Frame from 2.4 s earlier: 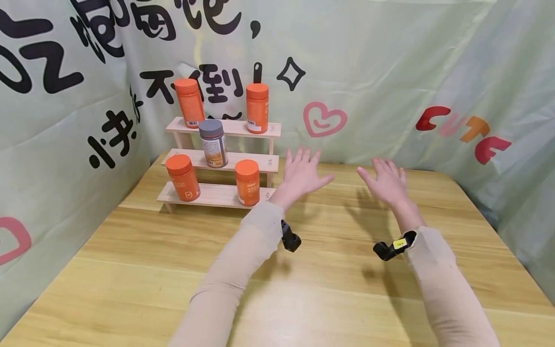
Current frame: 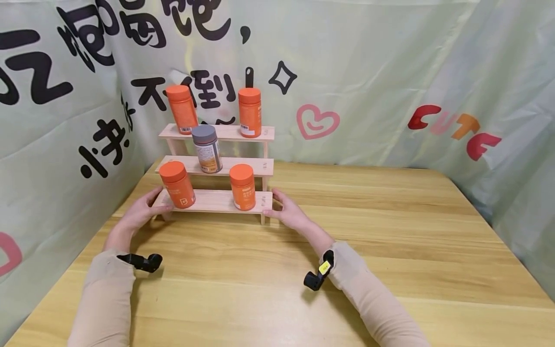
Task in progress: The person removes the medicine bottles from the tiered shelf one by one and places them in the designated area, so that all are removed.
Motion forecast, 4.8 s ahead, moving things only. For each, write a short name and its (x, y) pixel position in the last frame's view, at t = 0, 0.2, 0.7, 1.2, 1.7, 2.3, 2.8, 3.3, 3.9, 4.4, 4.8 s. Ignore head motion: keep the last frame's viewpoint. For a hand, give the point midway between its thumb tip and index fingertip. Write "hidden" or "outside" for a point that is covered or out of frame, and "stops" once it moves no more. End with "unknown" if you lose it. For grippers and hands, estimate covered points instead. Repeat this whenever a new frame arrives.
wooden three-tier shelf: (216, 167) (215, 167) (216, 167) (221, 169) (232, 172) (251, 176) (266, 179) (274, 179) stops
orange medicine bottle: (250, 113) (250, 113) (250, 113) (255, 114) (269, 117) (289, 119) (306, 122) (315, 124) stops
orange medicine bottle: (182, 110) (182, 110) (182, 110) (187, 111) (200, 113) (218, 115) (234, 118) (242, 119) stops
gray-lidded medicine bottle: (206, 149) (206, 149) (206, 149) (212, 151) (225, 153) (244, 157) (261, 160) (270, 162) stops
left hand: (170, 196) (170, 196) (170, 197) (173, 200) (185, 201) (201, 205) (214, 209) (221, 211) stops

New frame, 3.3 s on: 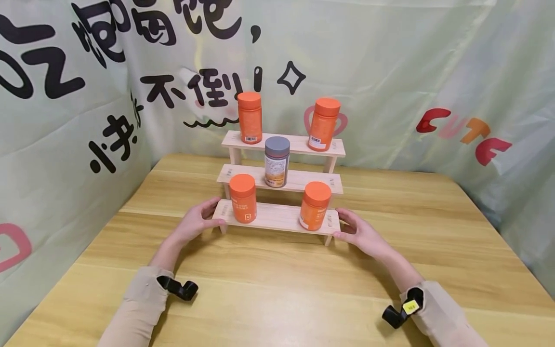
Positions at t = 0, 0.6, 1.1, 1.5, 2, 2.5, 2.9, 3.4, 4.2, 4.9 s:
orange medicine bottle: (323, 124) (323, 124) (323, 124) (323, 124) (323, 124) (323, 125) (321, 126) (341, 124) (379, 151) (375, 187)
right hand: (341, 222) (356, 214) (376, 178) (368, 148) (348, 124) (330, 117) (327, 118) (347, 115) (386, 145) (383, 181)

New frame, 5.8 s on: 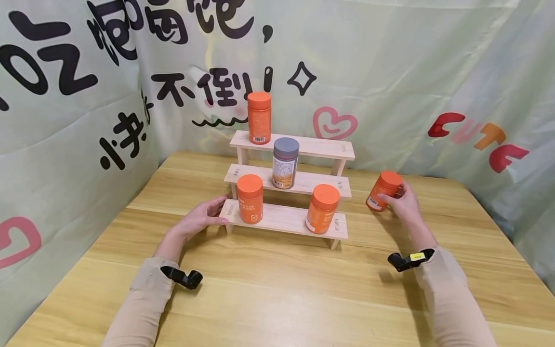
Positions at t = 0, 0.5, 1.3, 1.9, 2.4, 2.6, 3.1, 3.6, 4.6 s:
right hand: (393, 187) (402, 189) (425, 165) (405, 136) (373, 117) (361, 110) (319, 102) (289, 98) (264, 106)

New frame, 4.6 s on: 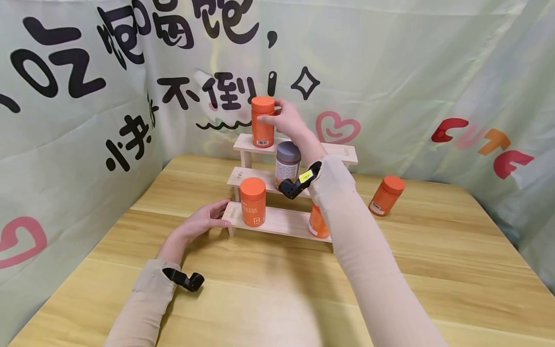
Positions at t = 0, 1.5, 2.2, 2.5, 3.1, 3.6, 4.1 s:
orange medicine bottle: (263, 122) (279, 115) (332, 114) (353, 120) (398, 136) (431, 156) (439, 180)
right hand: (268, 109) (284, 103) (338, 104) (361, 109) (408, 126) (442, 147) (452, 174)

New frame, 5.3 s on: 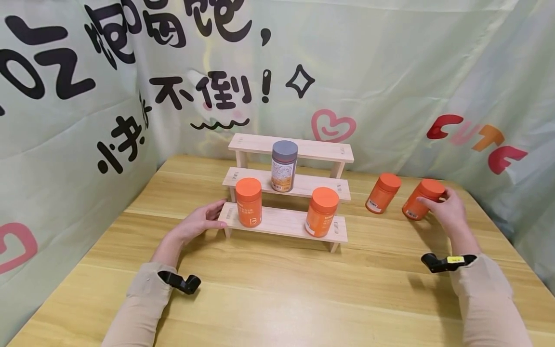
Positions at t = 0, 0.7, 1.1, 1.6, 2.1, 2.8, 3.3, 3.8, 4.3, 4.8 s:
right hand: (434, 192) (435, 193) (445, 187) (440, 171) (408, 157) (351, 150) (321, 148) (299, 150) (288, 156) (291, 158)

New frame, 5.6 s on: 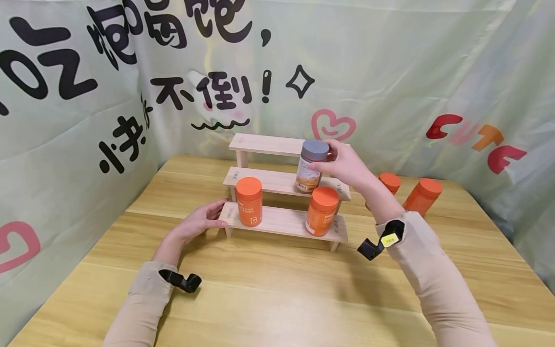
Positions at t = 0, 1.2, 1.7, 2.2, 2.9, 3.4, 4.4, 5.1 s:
gray-lidded medicine bottle: (311, 166) (381, 172) (401, 184) (412, 200) (412, 218) (411, 217) (406, 219) (406, 219)
right hand: (317, 155) (390, 160) (413, 173) (424, 191) (424, 210) (423, 209) (439, 190) (381, 185)

